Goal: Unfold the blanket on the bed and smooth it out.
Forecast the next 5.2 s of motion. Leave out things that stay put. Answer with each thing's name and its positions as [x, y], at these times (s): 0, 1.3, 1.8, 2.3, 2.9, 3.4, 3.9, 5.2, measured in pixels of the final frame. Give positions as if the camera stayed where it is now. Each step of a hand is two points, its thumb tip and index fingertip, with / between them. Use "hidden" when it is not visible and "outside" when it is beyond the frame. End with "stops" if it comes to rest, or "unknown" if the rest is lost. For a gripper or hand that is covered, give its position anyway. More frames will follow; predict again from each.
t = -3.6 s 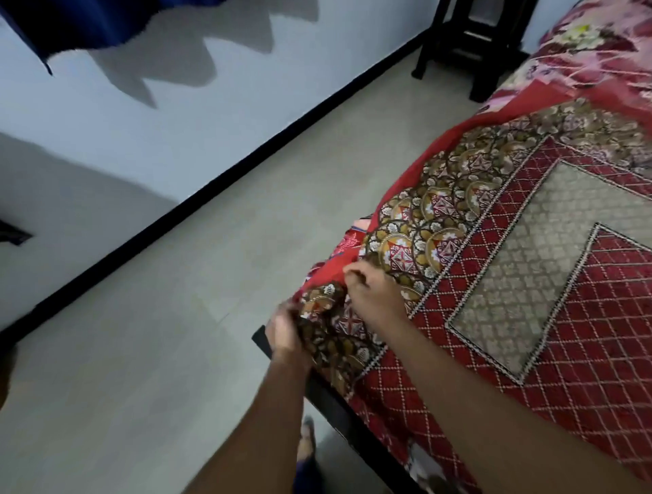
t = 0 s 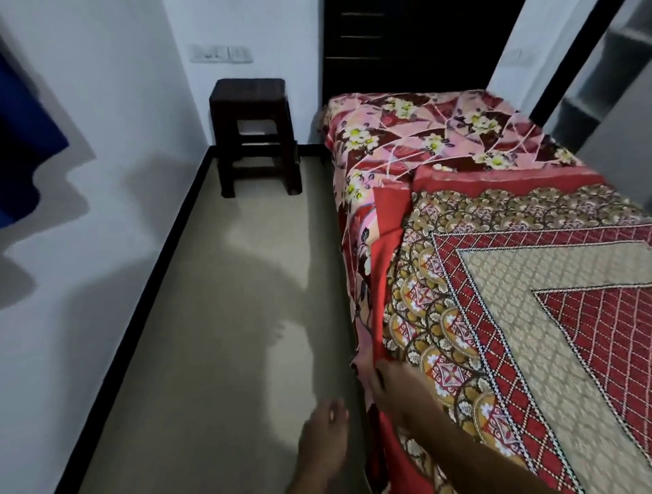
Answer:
red patterned blanket: [520, 300] [493, 217] [501, 224] [484, 193] [478, 202] [492, 211] [498, 213] [491, 224]
left hand: [345, 403]/[350, 416] [398, 178]/[398, 176] [397, 187]/[396, 182] [363, 161]/[358, 167] [347, 173]/[338, 182] [366, 148]/[365, 147] [433, 166]/[441, 165] [349, 167]/[342, 179]
right hand: [370, 366]/[376, 383] [397, 187]/[397, 195] [398, 188]/[400, 193] [386, 170]/[390, 160] [379, 171]/[382, 165] [384, 177]/[384, 175] [417, 193]/[423, 195] [388, 183]/[395, 174]

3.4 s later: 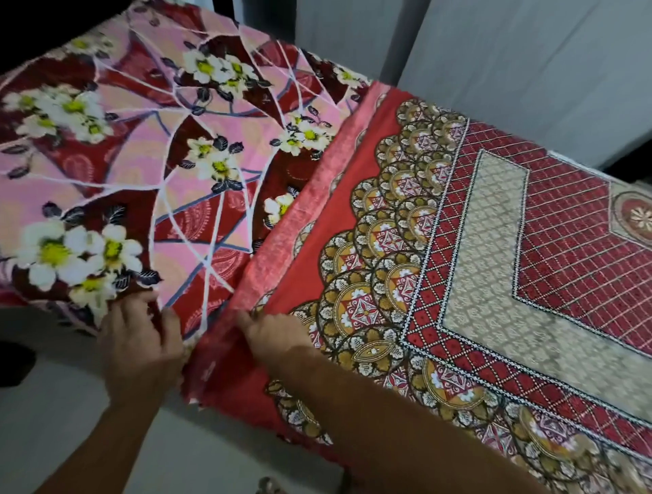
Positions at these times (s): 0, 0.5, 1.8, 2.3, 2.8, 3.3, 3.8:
red patterned blanket: [489, 290] [508, 295] [479, 292] [516, 310] [521, 322] [542, 333] [548, 342]
left hand: [166, 311]/[152, 301] [338, 266]/[330, 242] [167, 359]/[164, 371] [285, 305]/[270, 287] [405, 365]/[391, 323] [477, 385]/[463, 335] [443, 399]/[428, 350]
right hand: [256, 323]/[244, 309] [342, 312]/[341, 297] [264, 317]/[254, 288] [407, 340]/[432, 312] [443, 451]/[441, 429] outside/[401, 443] outside

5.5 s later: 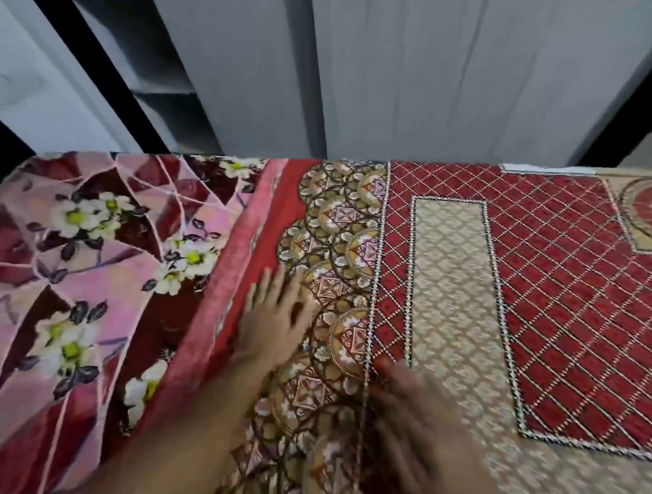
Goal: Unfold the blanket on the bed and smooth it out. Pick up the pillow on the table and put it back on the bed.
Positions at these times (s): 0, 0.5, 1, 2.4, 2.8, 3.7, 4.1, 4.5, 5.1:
red patterned blanket: [479, 387] [438, 341] [476, 372] hidden hidden hidden hidden hidden hidden
left hand: [310, 301]/[294, 268] [333, 231]/[326, 208] [255, 289]/[246, 262] unknown

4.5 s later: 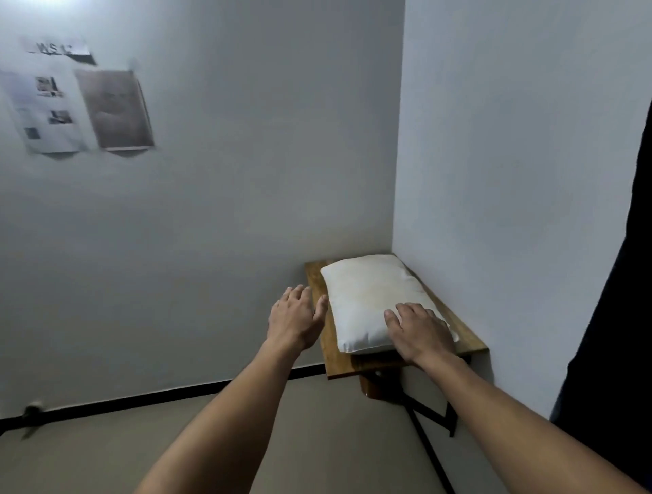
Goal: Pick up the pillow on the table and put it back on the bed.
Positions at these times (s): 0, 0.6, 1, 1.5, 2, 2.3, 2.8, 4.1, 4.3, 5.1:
white pillow: [377, 299] [377, 299] [377, 299] [378, 309] [377, 308] [379, 310] [412, 324] outside outside outside
left hand: [324, 297]/[308, 286] [356, 268]/[346, 264] [362, 259]/[355, 260] [361, 257]/[354, 261] [367, 255]/[355, 264] [366, 256]/[352, 264] [393, 253]/[382, 262] [454, 425]/[448, 422] [457, 454]/[449, 451] outside
right hand: [390, 309]/[397, 306] [412, 305]/[416, 312] [406, 305]/[407, 317] [411, 319]/[435, 346] [412, 314]/[439, 335] [427, 326]/[440, 329] [490, 348]/[506, 350] outside outside unknown

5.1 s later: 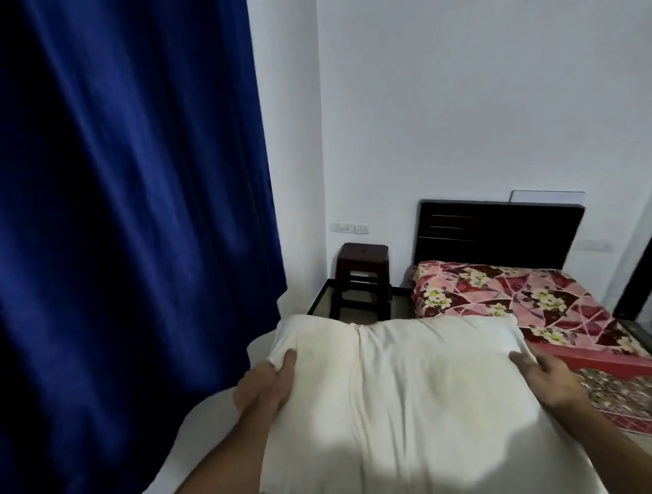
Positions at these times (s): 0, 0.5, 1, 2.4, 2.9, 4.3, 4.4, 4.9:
white pillow: [413, 418] [418, 320] [435, 263] [446, 214] [462, 201] [487, 217] [486, 221] [481, 231]
left hand: [291, 350]/[273, 374] [324, 253]/[306, 274] [353, 207]/[334, 221] [402, 183]/[392, 195] [422, 176]/[413, 187] [457, 223]/[452, 225] [458, 227]/[454, 230] [454, 235]/[451, 242]
right hand: [513, 354]/[518, 353] [522, 278]/[527, 277] [518, 209]/[530, 226] [501, 185]/[519, 187] [509, 180]/[527, 181] [531, 215]/[538, 216] [530, 220]/[537, 220] [527, 233]/[530, 232]

